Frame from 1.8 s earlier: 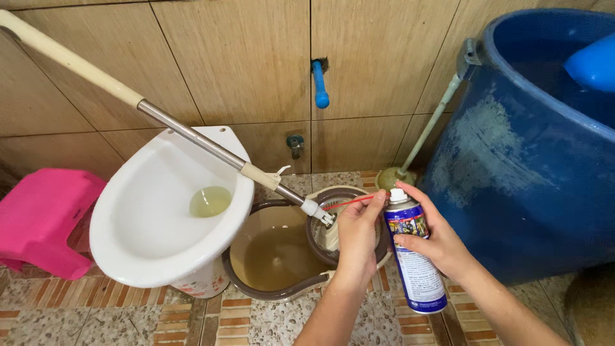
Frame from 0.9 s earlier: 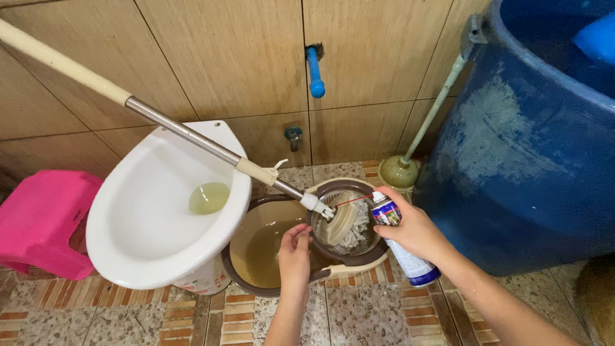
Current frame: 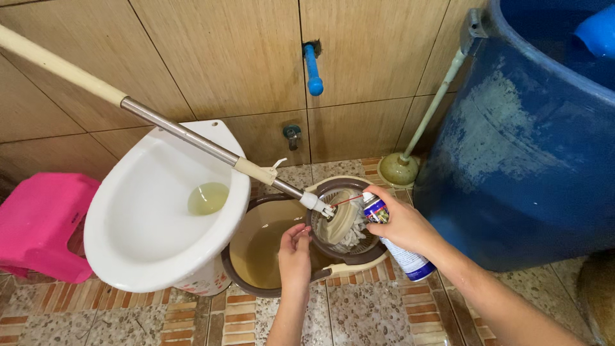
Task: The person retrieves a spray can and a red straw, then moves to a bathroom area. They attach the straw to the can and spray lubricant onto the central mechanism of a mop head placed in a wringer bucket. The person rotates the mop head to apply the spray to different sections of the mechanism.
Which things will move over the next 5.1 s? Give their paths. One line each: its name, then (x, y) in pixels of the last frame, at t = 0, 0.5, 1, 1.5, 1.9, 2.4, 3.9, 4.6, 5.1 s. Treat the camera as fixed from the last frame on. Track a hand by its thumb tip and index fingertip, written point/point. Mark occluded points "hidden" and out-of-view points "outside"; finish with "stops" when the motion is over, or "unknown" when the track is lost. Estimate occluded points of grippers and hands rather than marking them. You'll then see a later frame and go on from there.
blue and white spray can: (397, 240) (396, 241) (397, 241) (397, 242) (398, 241) (391, 236) (390, 227) (413, 226) (416, 227)
thin red straw: (348, 201) (346, 201) (347, 201) (347, 202) (350, 203) (344, 200) (342, 191) (359, 186) (364, 185)
spin mop with steel and cream handle: (184, 134) (184, 134) (184, 134) (184, 134) (184, 134) (184, 134) (184, 134) (304, 82) (328, 76)
left hand: (303, 234)/(304, 226) (303, 235)/(304, 227) (304, 237)/(304, 228) (303, 236)/(304, 228) (304, 236)/(304, 229) (306, 238)/(306, 230) (286, 216)/(280, 212) (341, 179)/(329, 163) (347, 173)/(336, 156)
right hand: (370, 230)/(367, 188) (368, 229)/(365, 191) (368, 230)/(365, 193) (369, 230)/(367, 193) (370, 229)/(368, 189) (364, 226)/(361, 184) (362, 216)/(360, 179) (378, 217)/(373, 170) (388, 221)/(380, 175)

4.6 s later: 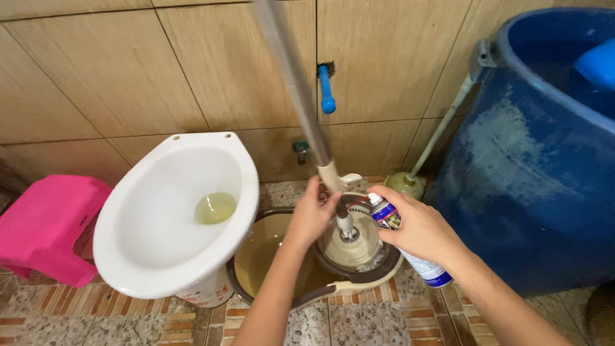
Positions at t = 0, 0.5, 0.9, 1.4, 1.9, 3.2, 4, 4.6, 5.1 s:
blue and white spray can: (409, 242) (413, 243) (416, 243) (414, 244) (415, 245) (416, 260) (376, 244) (385, 241) (386, 241)
thin red straw: (356, 202) (363, 203) (363, 205) (362, 203) hidden (343, 222) stops
spin mop with steel and cream handle: (303, 101) (325, 96) (326, 95) (343, 95) (368, 96) (304, 91) (277, 106) stops
left hand: (338, 194)/(327, 178) (344, 189)/(333, 172) (344, 189)/(333, 171) (348, 189)/(337, 169) (356, 190)/(347, 173) (336, 183)/(331, 180) (334, 189)/(328, 185) (339, 186)/(332, 182) (342, 186)/(336, 182)
right hand: (375, 232)/(370, 186) (385, 237)/(376, 191) (382, 233)/(378, 192) (379, 234)/(377, 194) (383, 235)/(376, 196) (401, 238)/(384, 202) (346, 231)/(345, 204) (356, 229)/(353, 200) (355, 229)/(355, 201)

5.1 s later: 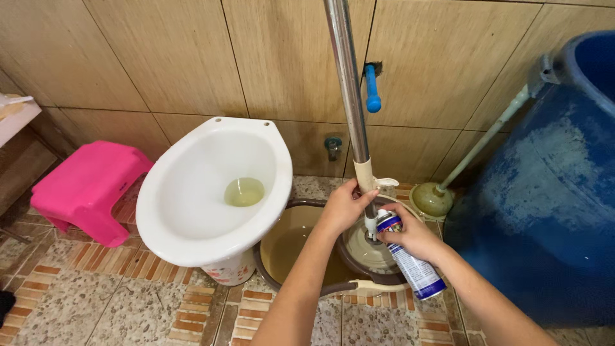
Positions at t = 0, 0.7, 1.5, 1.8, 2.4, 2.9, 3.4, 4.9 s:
blue and white spray can: (410, 257) (422, 260) (435, 271) (435, 271) (439, 274) (436, 314) (414, 321) (403, 309)
thin red straw: (391, 226) (391, 226) (391, 226) (391, 226) (382, 234) (374, 242) (361, 248) (356, 235)
spin mop with steel and cream handle: (352, 101) (330, 100) (217, 155) (239, 156) stops
left hand: (376, 193)/(368, 188) (367, 192)/(360, 186) (301, 198)/(300, 198) (334, 224)/(322, 220) (365, 197)/(361, 197) (364, 250)/(369, 242) (352, 261)/(361, 240) (347, 245)/(355, 231)
right hand: (380, 239)/(383, 211) (392, 240)/(392, 208) (437, 256)/(408, 212) (437, 255)/(409, 214) (433, 256)/(408, 214) (406, 294)/(374, 233) (391, 289)/(354, 232) (382, 272)/(353, 224)

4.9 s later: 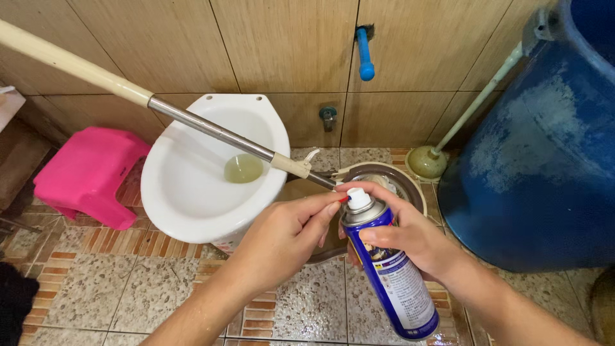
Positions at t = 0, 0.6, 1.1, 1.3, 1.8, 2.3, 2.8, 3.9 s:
blue and white spray can: (389, 267) (384, 261) (384, 257) (379, 246) stops
thin red straw: (343, 200) (342, 203) (342, 203) (339, 200) (335, 198) (336, 196) (338, 196) (327, 205)
left hand: (333, 210)/(343, 196) (331, 212)/(340, 201) (330, 215)/(332, 211) (329, 212)/(325, 217) (328, 207)/(324, 214) stops
right hand: (367, 234)/(342, 189) (358, 235)/(343, 198) (352, 241)/(345, 199) (341, 237)/(344, 190) (337, 234)/(353, 188) (338, 229)/(353, 183) (338, 230)/(355, 185) (336, 235)/(348, 192)

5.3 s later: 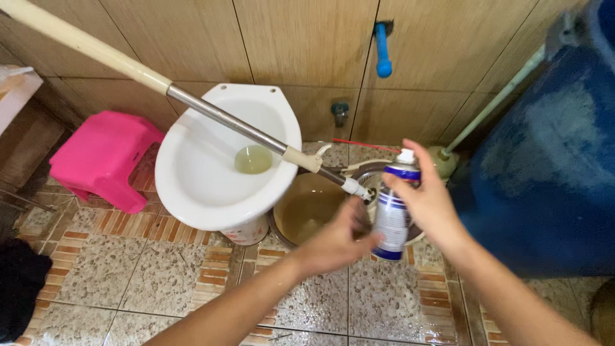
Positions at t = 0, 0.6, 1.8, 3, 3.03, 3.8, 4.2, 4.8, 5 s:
blue and white spray can: (395, 207) (403, 221) (413, 221) (416, 230) (416, 230) (424, 234) (424, 235) (399, 227) (399, 227)
thin red straw: (365, 145) (360, 174) (362, 170) (348, 189) (348, 190) (354, 194) (353, 195) (358, 181) (360, 179)
left hand: (381, 239)/(366, 204) (413, 241)/(410, 224) (326, 172)/(361, 171) (314, 159)/(366, 174) (316, 159)/(367, 174) (335, 173)/(375, 185) (336, 177)/(375, 186) (357, 197)/(370, 199) (370, 201)/(385, 206)
right hand: (388, 178)/(406, 143) (378, 203)/(384, 167) (393, 197)/(395, 160) (388, 213)/(378, 171) (389, 214)/(378, 172) (400, 215)/(382, 176) (399, 217)/(378, 179) (374, 208)/(375, 177) (374, 204)/(378, 176)

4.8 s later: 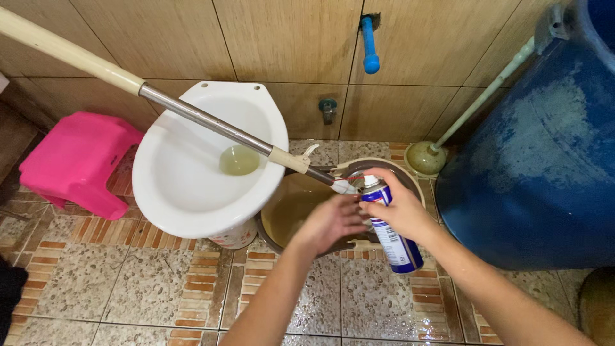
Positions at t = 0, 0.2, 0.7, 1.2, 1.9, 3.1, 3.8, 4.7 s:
blue and white spray can: (391, 226) (391, 225) (392, 229) (389, 229) (390, 229) (399, 230) (399, 236) (399, 237)
thin red straw: (349, 179) (351, 176) (350, 178) (347, 181) (348, 183) (362, 180) (362, 190) (362, 191)
left hand: (348, 195)/(362, 196) (361, 199)/(377, 204) (362, 203)/(380, 205) (358, 204)/(377, 207) (359, 204)/(378, 206) (399, 235)/(394, 215) (398, 243)/(393, 226) (399, 242)/(394, 225)
right hand: (365, 207)/(366, 175) (365, 202)/(370, 173) (366, 204)/(371, 177) (362, 204)/(369, 179) (363, 204)/(370, 179) (374, 211)/(384, 178) (370, 215)/(380, 187) (370, 214)/(383, 189)

